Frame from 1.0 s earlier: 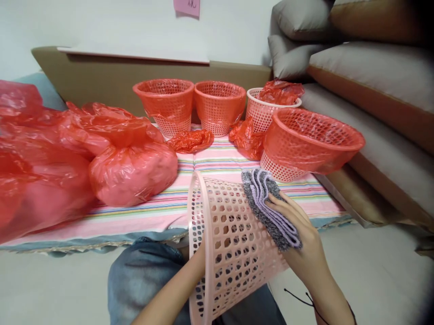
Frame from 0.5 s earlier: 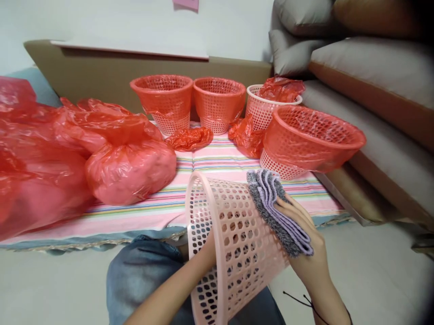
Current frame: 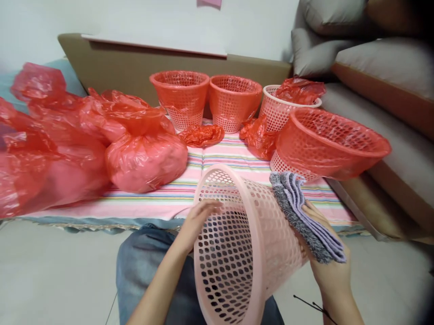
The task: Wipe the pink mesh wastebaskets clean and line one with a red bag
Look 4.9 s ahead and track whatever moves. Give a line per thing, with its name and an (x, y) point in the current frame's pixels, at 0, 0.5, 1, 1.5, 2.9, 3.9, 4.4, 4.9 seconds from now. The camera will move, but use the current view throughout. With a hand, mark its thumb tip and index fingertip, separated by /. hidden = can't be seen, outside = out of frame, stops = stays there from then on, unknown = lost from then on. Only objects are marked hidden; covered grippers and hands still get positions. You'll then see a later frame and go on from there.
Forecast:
pink mesh wastebasket: (250, 242) (247, 246) (266, 247) (274, 243) (271, 239) (253, 194) (247, 189) (238, 187)
gray cloth with purple trim: (305, 218) (313, 217) (343, 228) (359, 229) hidden (285, 181) (244, 210) (231, 212)
left hand: (214, 204)/(214, 203) (209, 239)/(205, 239) (211, 236)/(203, 234) (210, 231)/(204, 229) (212, 224)/(204, 214) (238, 204)/(228, 185) (216, 209)/(214, 211) (210, 225)/(210, 217)
right hand: (300, 227)/(298, 211) (301, 225)/(305, 206) (321, 230)/(323, 215) (327, 226)/(324, 212) unknown

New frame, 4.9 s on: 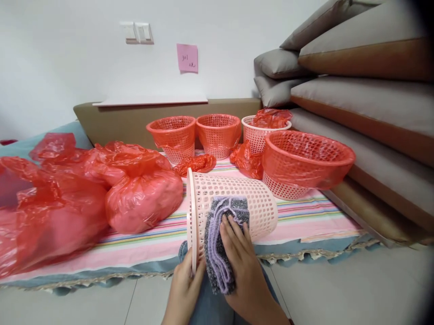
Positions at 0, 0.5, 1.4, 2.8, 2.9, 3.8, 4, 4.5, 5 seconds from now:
pink mesh wastebasket: (231, 212) (228, 206) (230, 208) (229, 222) (225, 225) (218, 220) (217, 208) (221, 227) (230, 233)
gray cloth with purple trim: (224, 239) (221, 239) (222, 254) (254, 229) (248, 234) (247, 232) (220, 249) (260, 223) (259, 244)
left hand: (208, 258)/(208, 248) (213, 218)/(191, 199) (205, 230)/(202, 224) (211, 276)/(213, 260) (219, 289)/(223, 271) (207, 294)/(207, 258) (205, 249)/(213, 239) (217, 301)/(224, 279) (206, 323)/(216, 288)
right hand: (224, 270)/(218, 226) (226, 272)/(209, 235) (226, 290)/(208, 251) (257, 257)/(243, 226) (250, 269)/(236, 233) (254, 264)/(242, 228) (229, 286)/(213, 245) (262, 250)/(258, 220) (262, 274)/(255, 237)

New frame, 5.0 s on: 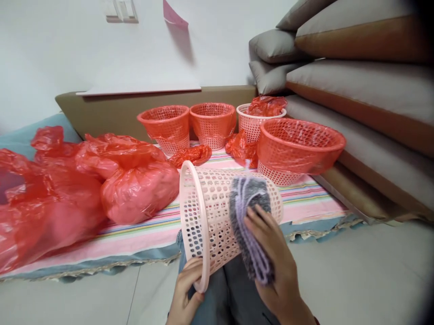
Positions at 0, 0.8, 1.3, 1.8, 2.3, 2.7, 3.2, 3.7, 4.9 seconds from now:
pink mesh wastebasket: (225, 218) (226, 213) (218, 218) (214, 222) (221, 230) (224, 223) (225, 215) (223, 213) (210, 216)
gray cloth with purple trim: (251, 226) (244, 209) (263, 203) (261, 205) (271, 208) (281, 210) (289, 200) (296, 277) (219, 230)
left hand: (204, 296)/(213, 268) (205, 289)/(217, 262) (213, 234)/(217, 238) (225, 234)/(224, 221) (229, 233)/(223, 221) (250, 250)/(251, 240) (199, 213)/(183, 188) (174, 229)/(165, 208) (162, 245)/(147, 232)
right hand: (254, 252)/(247, 219) (252, 235)/(244, 207) (268, 228)/(263, 200) (265, 227)/(262, 201) unknown

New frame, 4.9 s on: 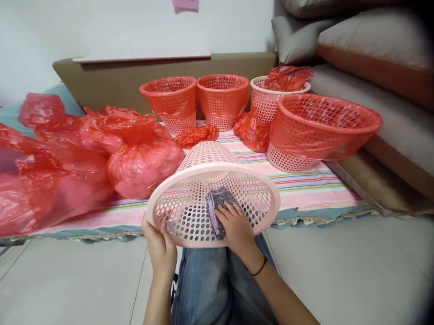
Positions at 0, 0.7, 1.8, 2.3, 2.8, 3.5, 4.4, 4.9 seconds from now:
pink mesh wastebasket: (213, 196) (221, 193) stops
left hand: (165, 220)/(150, 207) (217, 238)/(205, 220) (214, 238)/(204, 221) (217, 237)/(207, 220) (217, 236)/(207, 221) (216, 233)/(207, 222) stops
right hand: (225, 227)/(214, 211) (223, 229)/(213, 211) (228, 231)/(214, 212) (232, 226)/(218, 204) (231, 221)/(221, 203) stops

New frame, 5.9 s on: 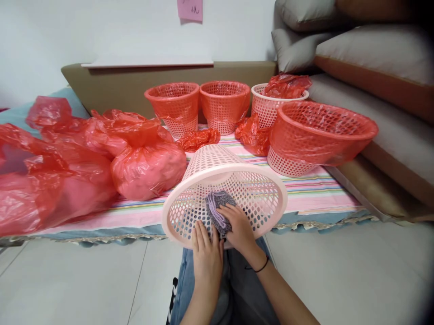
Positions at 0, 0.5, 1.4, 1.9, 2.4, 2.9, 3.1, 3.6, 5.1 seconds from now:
gray cloth with purple trim: (220, 212) (210, 186) (209, 185) (209, 205) (229, 235) (225, 229) (225, 239) (225, 240) (221, 232)
left hand: (218, 239)/(212, 225) (224, 240)/(220, 224) (226, 240)/(222, 224) (224, 242)/(223, 231) (209, 242)/(218, 231) (198, 234)/(215, 220) (213, 233)/(215, 221) (211, 231)/(219, 225) (207, 225)/(218, 222)
right hand: (231, 230)/(215, 210) (216, 192)/(206, 177) (206, 197)/(204, 186) (217, 221)/(204, 206) (233, 253)/(223, 229) (223, 251)/(223, 225) (231, 244)/(221, 226) (230, 243)/(220, 224) (229, 264)/(218, 250)

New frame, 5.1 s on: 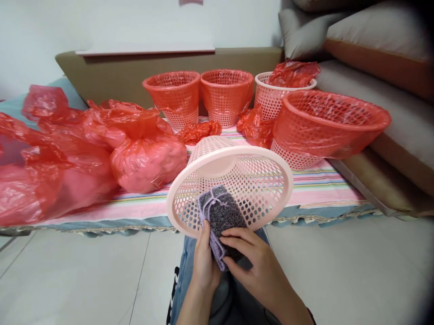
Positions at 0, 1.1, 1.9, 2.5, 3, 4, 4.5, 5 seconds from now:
gray cloth with purple trim: (221, 224) (220, 226) (218, 224) (220, 222) (226, 230) (225, 263) (230, 273) (234, 266)
left hand: (207, 217)/(218, 214) (202, 219)/(218, 217) (206, 217)/(205, 208) (203, 216)/(216, 216) (211, 219)/(216, 214) (221, 258)/(224, 241) (218, 246)/(217, 232) (229, 242)/(225, 231)
right hand: (228, 255)/(217, 242) (230, 255)/(219, 255) (226, 247)/(219, 250) (222, 254)/(209, 246) (235, 240)/(236, 217) (244, 269)/(247, 257) (240, 270)/(256, 260) (240, 249)/(243, 226)

